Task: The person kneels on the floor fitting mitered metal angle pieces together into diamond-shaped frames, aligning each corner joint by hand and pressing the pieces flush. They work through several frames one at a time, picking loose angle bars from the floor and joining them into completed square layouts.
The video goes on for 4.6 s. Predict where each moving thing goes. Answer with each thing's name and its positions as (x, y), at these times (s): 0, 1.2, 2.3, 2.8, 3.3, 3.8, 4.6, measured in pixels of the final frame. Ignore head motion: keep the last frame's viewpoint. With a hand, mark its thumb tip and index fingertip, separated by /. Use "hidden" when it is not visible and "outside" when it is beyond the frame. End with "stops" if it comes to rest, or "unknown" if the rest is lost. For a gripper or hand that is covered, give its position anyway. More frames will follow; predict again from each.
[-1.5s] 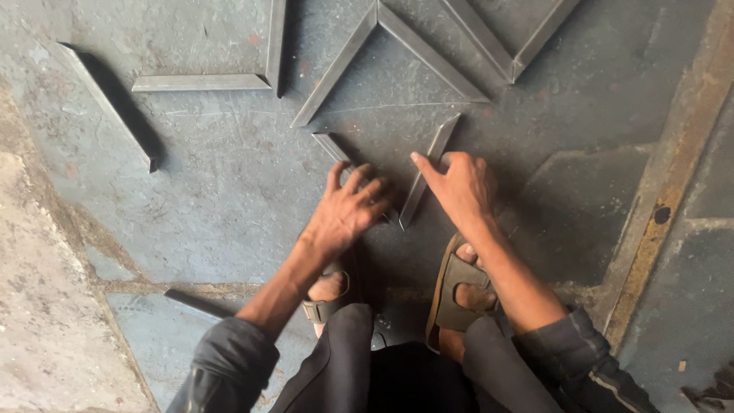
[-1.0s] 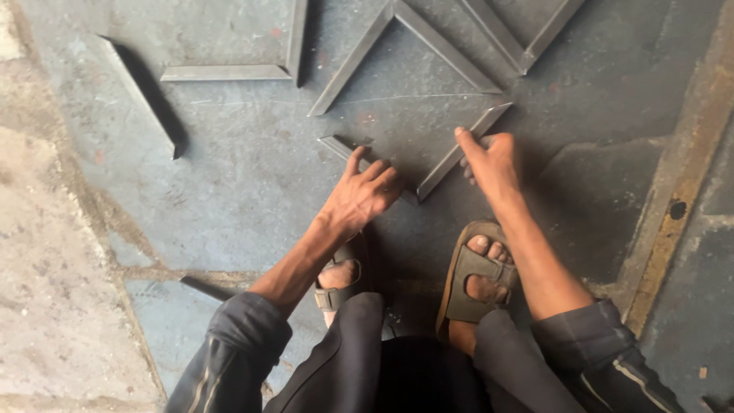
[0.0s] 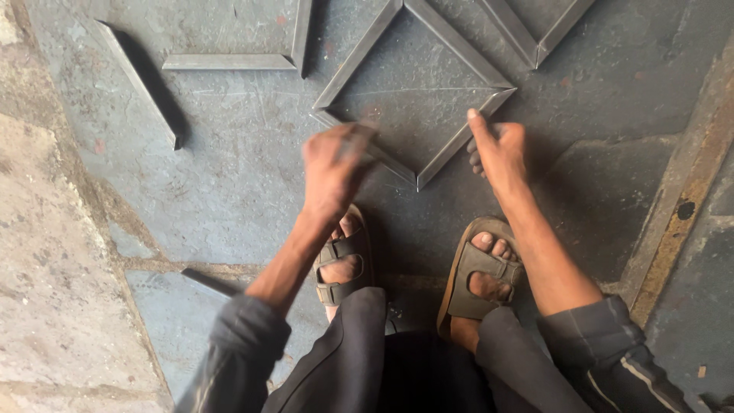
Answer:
left hand: (367, 159)/(365, 130) (323, 115)/(311, 93) (319, 103)/(309, 93) (319, 103)/(309, 95) (320, 104)/(312, 97) (320, 106)/(312, 102) (324, 107)/(317, 102)
right hand: (470, 111)/(472, 146) (418, 204)/(421, 168) (428, 208)/(429, 164) (435, 194)/(431, 161) (429, 194)/(425, 164) (417, 199)/(416, 164) (414, 194)/(417, 158)

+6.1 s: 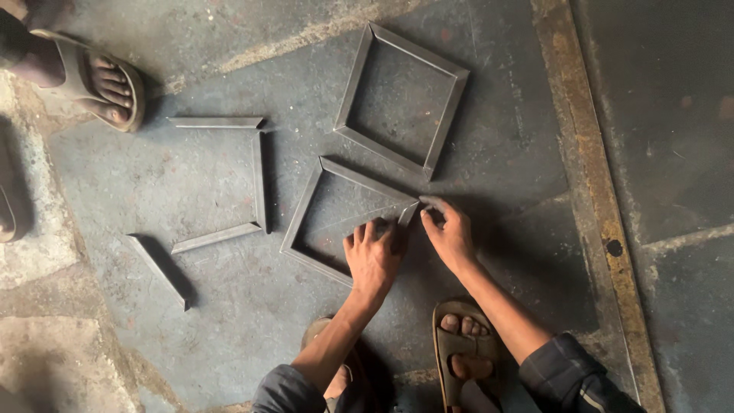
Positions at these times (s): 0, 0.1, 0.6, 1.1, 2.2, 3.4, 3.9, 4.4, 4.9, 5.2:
mitered steel bar: (397, 243) (396, 243) (395, 242) (403, 240) (408, 239) stops
mitered steel bar: (325, 270) (325, 270) (325, 270) (339, 264) (347, 264) (349, 266) (348, 267) (346, 266) stops
left hand: (401, 244)/(395, 221) (401, 242)/(395, 220) (380, 240)/(363, 220) (291, 244)/(285, 238) (308, 231)/(289, 222) (316, 226)/(306, 212) (316, 226)/(306, 211) (298, 229)/(285, 218) (289, 238)/(286, 232) (290, 240)/(287, 233)
right hand: (420, 209)/(421, 192) (420, 208)/(421, 192) (416, 199)/(421, 179) (425, 190)/(431, 177) (397, 192)/(401, 168) (403, 188)/(404, 166) (401, 187)/(400, 166) (415, 175)/(421, 161) (434, 212)/(441, 223) (410, 226)/(423, 246)

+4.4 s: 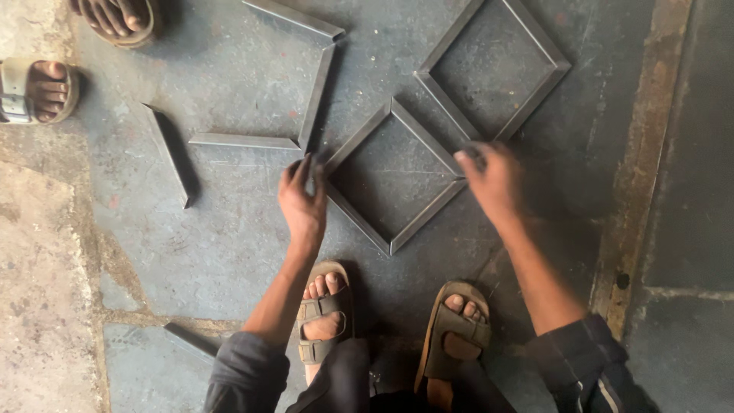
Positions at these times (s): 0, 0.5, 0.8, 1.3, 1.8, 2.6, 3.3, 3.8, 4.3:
mitered steel bar: (428, 215) (428, 215) (427, 214) (429, 212) (427, 214) (463, 230) (505, 243) (472, 229) (491, 219)
left hand: (321, 166)/(310, 150) (306, 172)/(304, 165) (307, 174)/(304, 167) (310, 175)/(306, 167) (307, 177)/(302, 168) (306, 179)/(303, 171) (300, 179)/(300, 172) (295, 180)/(296, 173) (341, 186)/(335, 159)
right hand: (457, 154)/(467, 142) (458, 196)/(459, 209) (430, 202)/(433, 226) (415, 221)/(429, 224) (383, 269)/(391, 239) (430, 271)/(452, 253) (496, 265)/(501, 251) (478, 254)/(497, 236) (481, 230)/(497, 216)

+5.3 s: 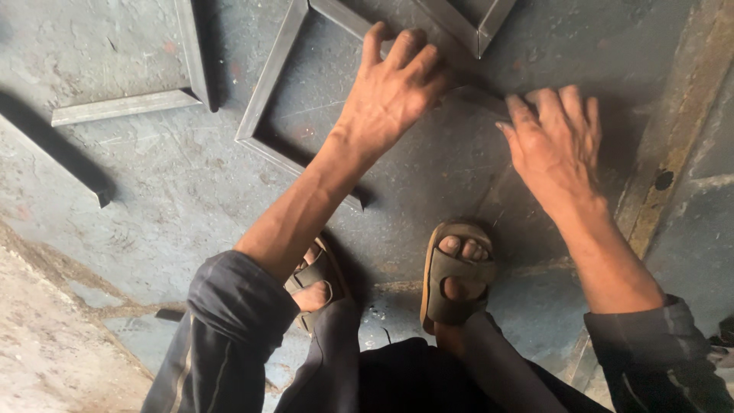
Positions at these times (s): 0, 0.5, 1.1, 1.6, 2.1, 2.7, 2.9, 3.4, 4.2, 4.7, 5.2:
mitered steel bar: (507, 111) (502, 114) (496, 126) (496, 129) (491, 127) (497, 119) (497, 119) (497, 119) (500, 118) (508, 119) (498, 112)
mitered steel bar: (373, 34) (371, 37) (371, 42) (372, 42) (371, 41) (376, 36) (374, 34) (377, 36) (379, 34) (387, 36) (387, 36)
left hand: (429, 90)/(446, 71) (430, 88)/(444, 67) (424, 98)/(446, 73) (421, 99)/(446, 80) (422, 99)/(446, 77) (423, 87)/(451, 64) (422, 87)/(454, 63) (415, 90)/(443, 66) (415, 85)/(445, 63) (399, 147)/(397, 106) (363, 219)/(362, 206)
right hand: (502, 131)/(512, 105) (497, 135)/(510, 107) (487, 144)/(499, 116) (482, 144)/(492, 112) (458, 135)/(446, 105) (586, 150)/(610, 126) (604, 149)/(622, 132) (568, 142)/(588, 125) (529, 154)/(550, 130) (542, 147)/(564, 127) (512, 137)/(531, 115)

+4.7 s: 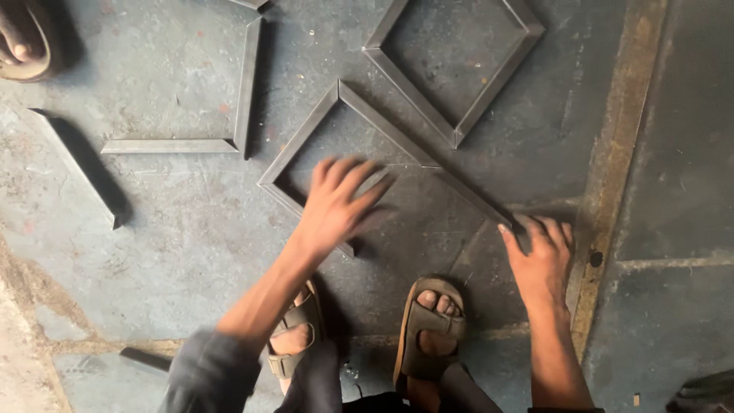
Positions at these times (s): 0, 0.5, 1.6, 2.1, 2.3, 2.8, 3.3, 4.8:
mitered steel bar: (475, 200) (467, 194) (394, 235) (403, 212) (402, 209) (405, 212) (401, 209) (403, 200)
left hand: (386, 213)/(388, 179) (345, 277)/(347, 263) (374, 272)/(363, 253) (351, 280)/(345, 275) (344, 276)/(339, 270) (368, 273)/(349, 262) (368, 265)/(348, 264) (350, 265)/(349, 257)
right hand: (502, 227)/(518, 213) (479, 217)/(493, 201) (394, 242)/(395, 242) (398, 204)/(395, 214) (397, 198)/(394, 211) (402, 210)/(405, 233) (398, 201)/(402, 220) (390, 193)/(399, 216)

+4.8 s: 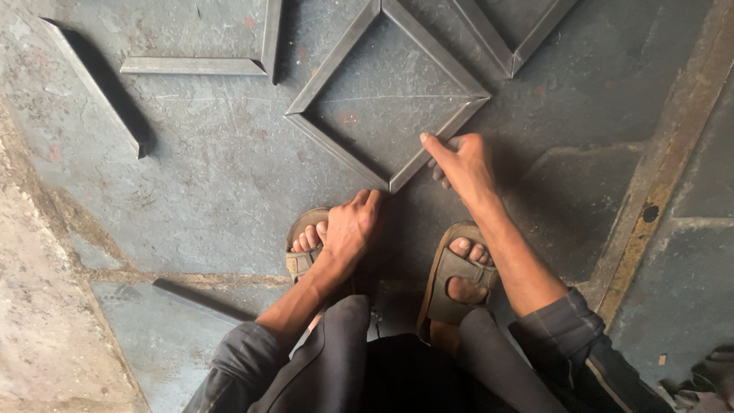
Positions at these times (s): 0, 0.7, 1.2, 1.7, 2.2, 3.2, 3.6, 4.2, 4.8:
left hand: (375, 212)/(375, 204) (368, 206)/(365, 198) (289, 123)/(281, 103) (290, 122)/(286, 106) (294, 123)/(289, 104) (301, 123)/(295, 104) (304, 124)/(295, 105) (375, 201)/(386, 174) (378, 194)/(392, 172)
right hand: (424, 135)/(431, 162) (456, 125)/(459, 150) (487, 116)/(495, 89) (483, 113)/(488, 91) (478, 114)/(484, 89) (473, 109)/(477, 90) (473, 116)/(483, 92) (401, 209)/(396, 165) (403, 203)/(399, 163)

